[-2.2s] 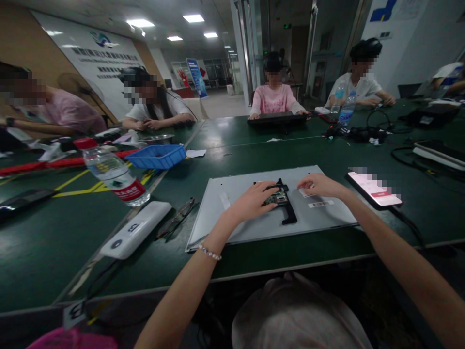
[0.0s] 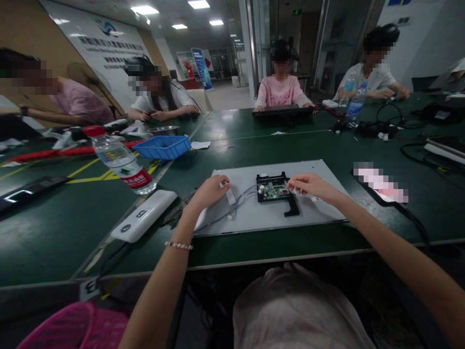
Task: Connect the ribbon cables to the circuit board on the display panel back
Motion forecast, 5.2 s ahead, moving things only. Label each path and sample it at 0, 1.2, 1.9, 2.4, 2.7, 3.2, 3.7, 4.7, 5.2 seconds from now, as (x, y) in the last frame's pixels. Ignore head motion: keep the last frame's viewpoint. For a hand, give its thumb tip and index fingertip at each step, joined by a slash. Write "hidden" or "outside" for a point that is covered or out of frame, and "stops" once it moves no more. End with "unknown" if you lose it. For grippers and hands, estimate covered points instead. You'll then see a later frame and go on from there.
long white ribbon strip: (230, 195) (240, 202) (239, 204) (242, 209) (243, 210) (241, 207) (239, 202) (229, 195) (228, 198)
short white ribbon strip: (289, 187) (286, 189) (293, 192) (293, 192) (293, 192) (293, 192) (293, 192) (293, 188) (306, 185)
left hand: (230, 186)/(231, 185) (236, 191)/(237, 190) (241, 204)/(240, 201) (247, 200)/(238, 202) (247, 199)/(240, 201) (244, 194)/(240, 199) (239, 189)/(239, 186) (227, 185)/(235, 185) (229, 183)/(237, 179)
right hand: (290, 183)/(287, 189) (288, 188)/(284, 193) (244, 237)/(240, 217) (243, 266)/(238, 227) (238, 256)/(238, 225) (245, 248)/(240, 228) (248, 247)/(242, 228) (296, 190)/(296, 190) (295, 172)/(293, 171)

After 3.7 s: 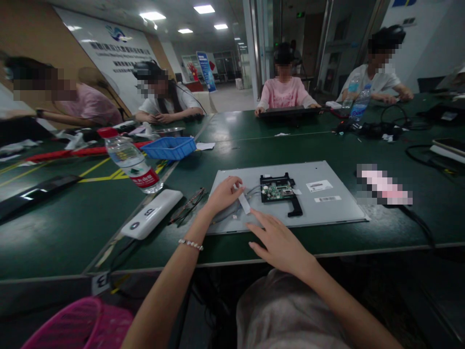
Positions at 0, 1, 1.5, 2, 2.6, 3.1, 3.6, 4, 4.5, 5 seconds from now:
long white ribbon strip: (243, 202) (233, 194) (231, 198) (234, 192) (236, 185) stops
short white ribbon strip: (296, 192) (297, 189) (309, 186) stops
small white tape piece: (274, 175) (274, 175) (274, 175) (269, 174) (292, 171) (293, 169) (293, 170) (289, 165) (266, 172) (280, 169)
left hand: (244, 189)/(244, 186) (232, 185)/(240, 185) (234, 183)/(242, 179) (238, 185)/(244, 182) (241, 181)/(246, 177) (276, 189)/(272, 168) (273, 192)/(269, 169) stops
right hand: (253, 244)/(247, 226) (300, 190)/(300, 190) (299, 172)/(297, 172) (270, 174)/(268, 176) (297, 168)/(295, 171) (294, 172)/(292, 170) (295, 173)/(292, 172) (290, 167)/(288, 167) (271, 176)/(271, 179) (285, 172)/(280, 171)

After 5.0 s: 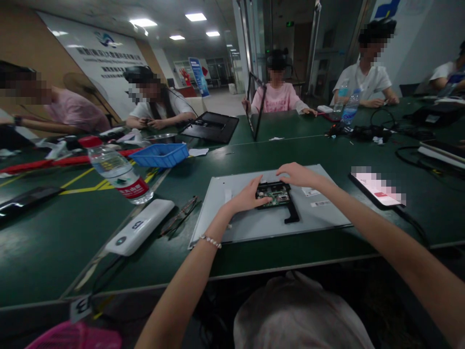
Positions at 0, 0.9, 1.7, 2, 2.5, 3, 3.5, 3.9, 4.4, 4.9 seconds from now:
long white ribbon strip: (228, 196) (228, 196) (228, 196) (228, 196) (228, 196) (228, 196) (228, 196) (228, 196) (230, 203) (240, 208)
short white ribbon strip: (306, 191) (305, 186) (293, 196) stops
left hand: (269, 200)/(264, 175) (270, 200)/(264, 176) (270, 200)/(264, 176) (270, 199)/(264, 176) (270, 199)/(264, 177) (271, 199)/(265, 176) (270, 199)/(264, 177) (255, 177)/(256, 166) (229, 195)/(232, 194) (235, 200)/(235, 199)
right hand: (281, 178)/(276, 177) (310, 187)/(308, 185) (294, 196)/(293, 197) (294, 197)/(292, 196) (292, 198)/(291, 197) (296, 192)/(293, 193) stops

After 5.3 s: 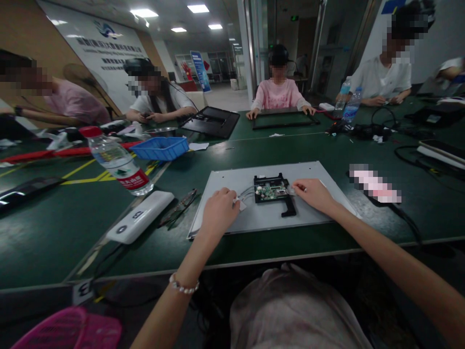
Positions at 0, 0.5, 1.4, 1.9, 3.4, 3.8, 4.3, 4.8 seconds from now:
long white ribbon strip: (240, 203) (239, 203) (236, 202) (237, 202) (245, 204) (237, 196) (229, 188) (229, 191)
short white ribbon strip: (291, 190) (291, 193) (291, 193) (291, 193) (292, 189) (291, 191) (302, 187) (302, 187)
left hand: (237, 201)/(236, 201) (239, 209)/(237, 198) (238, 212)/(233, 199) (239, 212)/(240, 200) (245, 213)/(248, 202) (243, 203)/(245, 205) (230, 201)/(235, 203) (228, 203)/(236, 201)
right hand: (296, 187)/(293, 190) (248, 233)/(242, 209) (242, 233)/(239, 212) (243, 232)/(238, 212) (297, 191)/(290, 185) (294, 192)/(293, 193) (293, 177)/(290, 173) (264, 176)/(261, 178)

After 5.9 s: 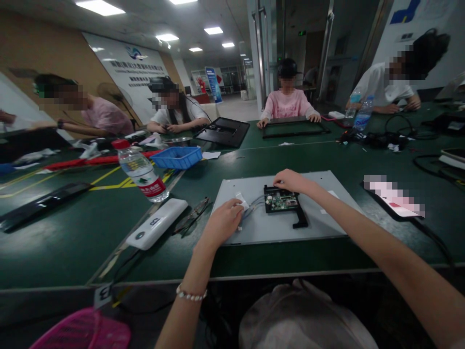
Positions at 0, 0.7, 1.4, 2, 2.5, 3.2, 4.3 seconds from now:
small white tape piece: (275, 184) (302, 180) (302, 180) (297, 174) (297, 173) (301, 177) (302, 178)
left hand: (242, 212)/(247, 212) (242, 211)/(247, 210) (259, 202)/(265, 191) (271, 183)/(270, 174) (268, 184)/(268, 175) (275, 189)/(275, 176) (279, 201)/(277, 180)
right hand: (276, 184)/(274, 187) (309, 178)/(304, 176) (305, 185)/(300, 180) (303, 184)/(296, 177) (301, 180)/(294, 176) (304, 180)/(303, 180) (304, 179)/(303, 180)

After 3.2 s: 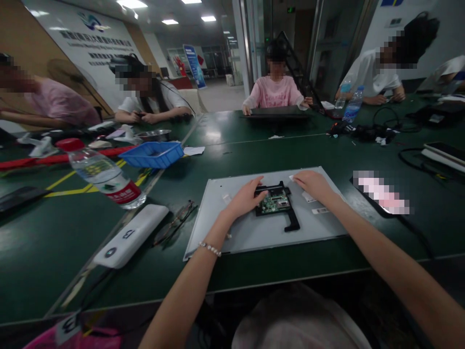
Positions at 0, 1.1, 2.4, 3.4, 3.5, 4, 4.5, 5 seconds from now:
short white ribbon strip: (307, 197) (307, 197) hidden (308, 197) (307, 197) (297, 196) (293, 200) (294, 199)
small white tape piece: (292, 177) (294, 178) (270, 185) (276, 185) stops
left hand: (266, 192)/(265, 178) (271, 206)/(267, 182) (271, 205)/(267, 182) (271, 204)/(266, 181) (271, 205)/(266, 181) (271, 200)/(268, 179) (290, 208)/(297, 199) (292, 212)/(297, 206)
right hand: (296, 180)/(294, 180) (295, 179)/(294, 180) (277, 187)/(278, 190) (311, 198)/(305, 195) (311, 197)/(308, 197) (302, 195)/(297, 191) (298, 201)/(296, 199) (296, 204)/(292, 201)

